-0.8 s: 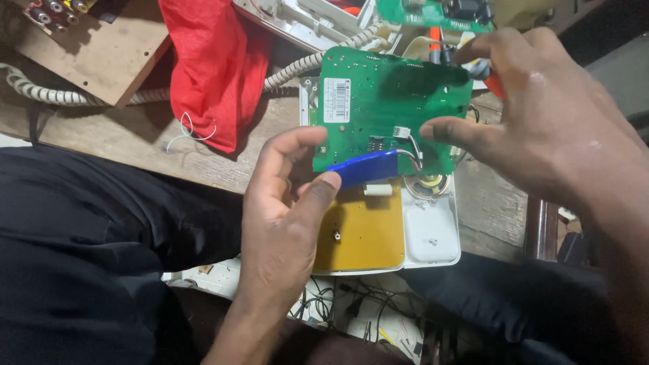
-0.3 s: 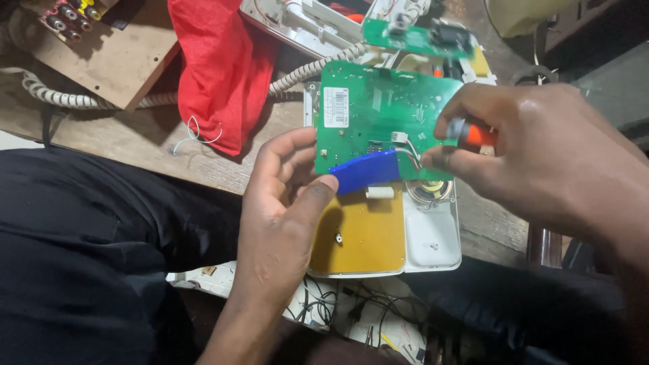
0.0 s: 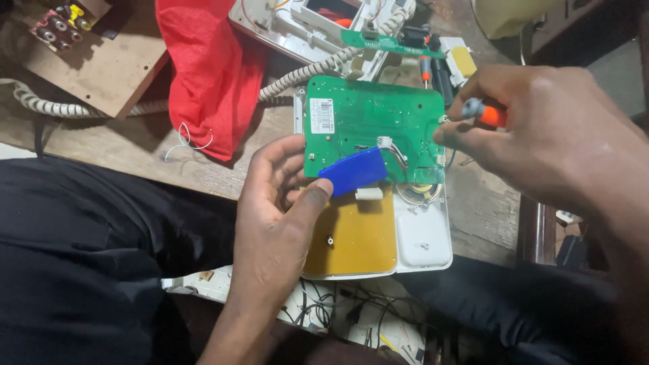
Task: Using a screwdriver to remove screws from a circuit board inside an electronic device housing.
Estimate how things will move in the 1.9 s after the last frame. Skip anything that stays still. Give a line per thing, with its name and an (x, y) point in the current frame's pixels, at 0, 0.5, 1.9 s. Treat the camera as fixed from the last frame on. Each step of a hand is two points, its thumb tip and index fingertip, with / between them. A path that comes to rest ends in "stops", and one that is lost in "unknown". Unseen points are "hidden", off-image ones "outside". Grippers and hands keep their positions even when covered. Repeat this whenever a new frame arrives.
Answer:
large green circuit board: (374, 130) (376, 122) (368, 147)
blue battery pack: (353, 171) (352, 178) (396, 181)
orange and grey screwdriver: (485, 113) (447, 147) (479, 111)
small green connector circuit board: (391, 44) (405, 36) (375, 62)
left hand: (322, 185)/(303, 142) (314, 184)/(302, 136) (344, 161)/(306, 149)
right hand: (438, 129)/(460, 124) (401, 176)/(411, 163) (448, 142)/(452, 150)

